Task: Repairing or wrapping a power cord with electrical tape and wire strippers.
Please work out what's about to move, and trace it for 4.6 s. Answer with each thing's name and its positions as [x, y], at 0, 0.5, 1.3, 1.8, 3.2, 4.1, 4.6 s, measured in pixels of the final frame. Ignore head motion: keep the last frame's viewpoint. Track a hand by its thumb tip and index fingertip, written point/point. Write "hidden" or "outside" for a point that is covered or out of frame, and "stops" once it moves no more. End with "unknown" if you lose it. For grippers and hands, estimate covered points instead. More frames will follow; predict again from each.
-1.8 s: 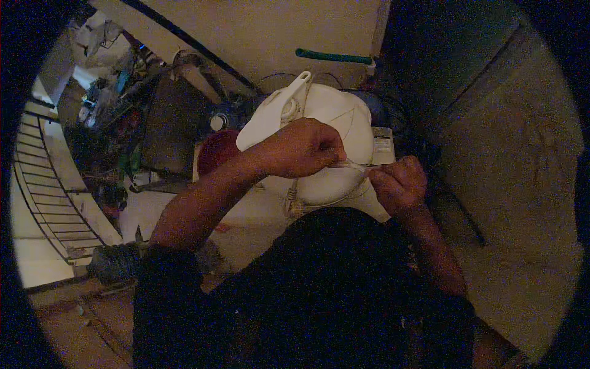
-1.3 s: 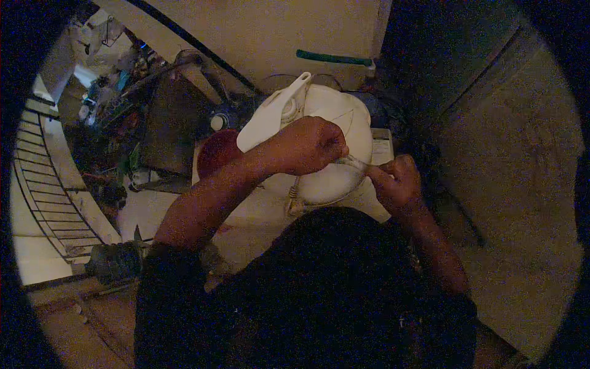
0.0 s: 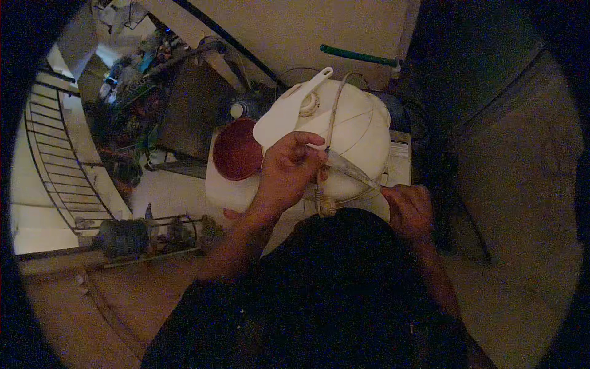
white power cord with plug: [327, 148] [327, 148] [338, 130] [329, 119] [322, 71] [326, 77] [339, 56]
black-handled knife: [372, 184] [370, 196] [365, 188] [357, 182] hidden [325, 50] [351, 36]
left hand: [323, 155]/[320, 145] [325, 162]/[319, 152] [332, 139]/[316, 148] [322, 110]/[312, 144] [335, 82]/[322, 58] [351, 80]/[321, 81] [356, 58]/[337, 56]
right hand: [391, 196]/[387, 191] [388, 210]/[385, 207] [386, 201]/[380, 196] [380, 211]/[370, 197] [346, 93]/[308, 81] [329, 43]/[311, 33] [358, 29]/[347, 14]

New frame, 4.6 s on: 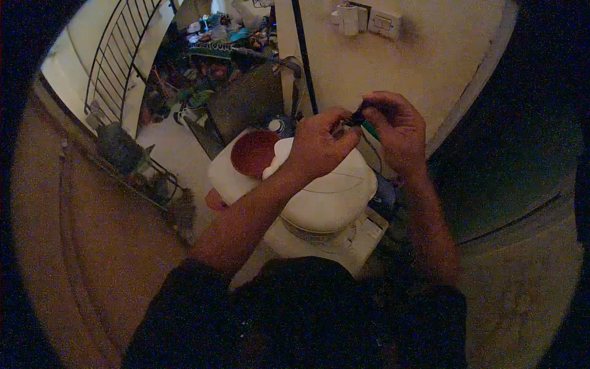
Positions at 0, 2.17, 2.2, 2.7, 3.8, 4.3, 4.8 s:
white power cord with plug: [348, 124] [350, 197] [351, 197] [347, 199] [343, 183] [339, 197] [337, 190]
black-handled knife: [360, 113] [348, 229] [348, 229] [356, 235] [334, 223] [333, 229] [331, 228]
left hand: [357, 130]/[348, 123] [344, 203]/[333, 210] [344, 203]/[335, 210] [341, 202]/[325, 212] [340, 176]/[331, 186] [330, 203]/[326, 202] [330, 197]/[322, 194]
right hand: [367, 112]/[366, 99] [348, 256]/[340, 248] [347, 257]/[340, 250] [355, 249]/[345, 244] [336, 198]/[337, 209] [331, 210]/[332, 220] [331, 209]/[329, 218]

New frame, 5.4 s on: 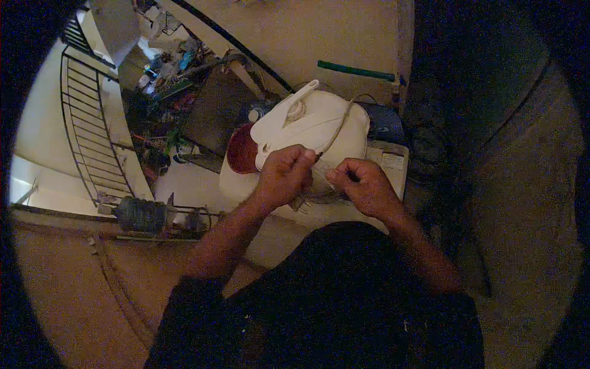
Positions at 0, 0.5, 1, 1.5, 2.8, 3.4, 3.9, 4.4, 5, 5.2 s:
white power cord with plug: [320, 155] [328, 168] [330, 163] [293, 105] [275, 115] [280, 119] [275, 122] [279, 118] [272, 126] [273, 126]
black-handled knife: [334, 184] [343, 199] [349, 197] [354, 187] [287, 122] [276, 138] [272, 150] [301, 126] [250, 133] [280, 127]
left hand: [314, 154]/[308, 169] [326, 178]/[318, 178] [326, 173]/[318, 175] [288, 94]/[283, 107] [269, 119]/[273, 126] [272, 127]/[278, 130] [273, 131]/[279, 133] [277, 128]/[281, 126] [270, 138]/[275, 135] [271, 136]/[278, 135]
right hand: [330, 174]/[339, 183] [337, 184]/[343, 191] [340, 185]/[345, 194] [339, 168]/[347, 176] [373, 90]/[381, 88] [364, 140]/[355, 128] [359, 145]/[362, 132] [373, 98]/[376, 100] [341, 122]/[344, 107] [343, 113]/[352, 103]

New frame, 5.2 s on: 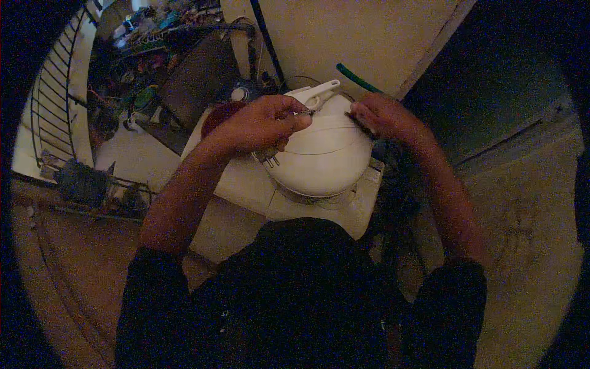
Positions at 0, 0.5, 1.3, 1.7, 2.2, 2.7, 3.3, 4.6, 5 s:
white power cord with plug: [309, 113] [315, 114] [315, 115] [320, 110] [309, 123] [308, 128] [306, 136] [306, 123] [318, 137]
left hand: [311, 122]/[305, 122] [312, 121]/[308, 123] [300, 115]/[314, 120] [309, 123]/[317, 122] [300, 132]/[307, 131] [301, 129]/[301, 135] [298, 136]/[299, 144] [300, 124]/[297, 135] [312, 131]/[308, 142]
right hand: [354, 118]/[360, 111] [349, 109]/[353, 103] [326, 122]/[319, 97] [331, 111]/[327, 102] [320, 128]/[320, 115] [319, 132]/[320, 122] [316, 131]/[318, 127] [314, 123]/[309, 122] [318, 141]/[321, 145]

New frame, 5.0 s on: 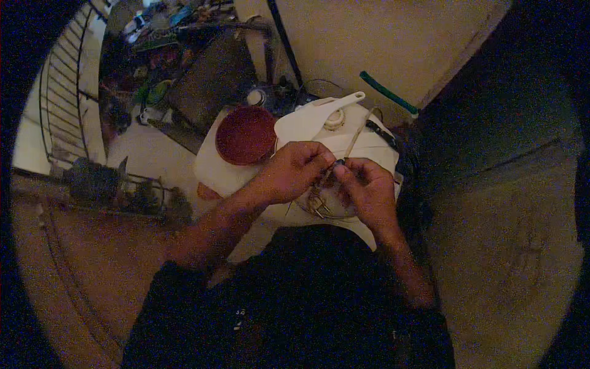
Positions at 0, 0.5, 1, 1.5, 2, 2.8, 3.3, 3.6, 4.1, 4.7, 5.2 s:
white power cord with plug: [338, 163] [342, 166] [340, 164] [342, 164] [342, 157] [343, 167] [341, 172] [341, 159] [326, 149] [327, 160] [324, 163]
left hand: [332, 158]/[327, 167] [332, 165]/[330, 161] [331, 161]/[329, 170] [333, 164]/[329, 167] [333, 153]/[329, 154] [331, 153]/[334, 160] [337, 170]/[332, 177] [336, 157]/[334, 159] [328, 159]/[323, 162] [316, 157]/[320, 168] [312, 153]/[316, 159]
right hand: [339, 169]/[341, 171] [339, 174]/[340, 177] [340, 172]/[340, 171] [340, 166]/[339, 173] [347, 168]/[341, 157] [343, 173]/[341, 177] [344, 183]/[347, 191] [348, 164]/[350, 171] [342, 145]/[337, 154] [337, 156]/[333, 168] [336, 157]/[332, 165]

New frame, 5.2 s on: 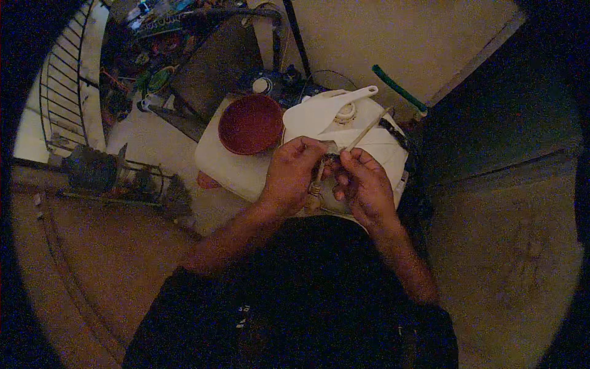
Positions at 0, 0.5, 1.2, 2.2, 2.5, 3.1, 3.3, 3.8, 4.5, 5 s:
white power cord with plug: [334, 157] [340, 160] [331, 148] [326, 144] [326, 139] [331, 141] [330, 140] [327, 145] [326, 133] [320, 123]
strip of old tape: [333, 158] [338, 156] [328, 139] [323, 130] [323, 125] [325, 127] [324, 125] [320, 131] [315, 113] hidden
left hand: [321, 145]/[326, 152] [330, 156]/[328, 147] [316, 145]/[321, 153] [324, 149]/[317, 145] [324, 143]/[315, 141] [326, 141]/[318, 148] [323, 139]/[316, 144] [318, 148]/[312, 150] [321, 143]/[318, 131] [317, 131]/[313, 118]
right hand: [347, 151]/[342, 160] [359, 148]/[362, 145] [334, 133]/[337, 135] [328, 120]/[332, 121] [331, 115]/[333, 116] [329, 117]/[332, 118] [330, 113]/[334, 114] [324, 120]/[330, 123] [321, 113]/[326, 108] [370, 141]/[363, 132]

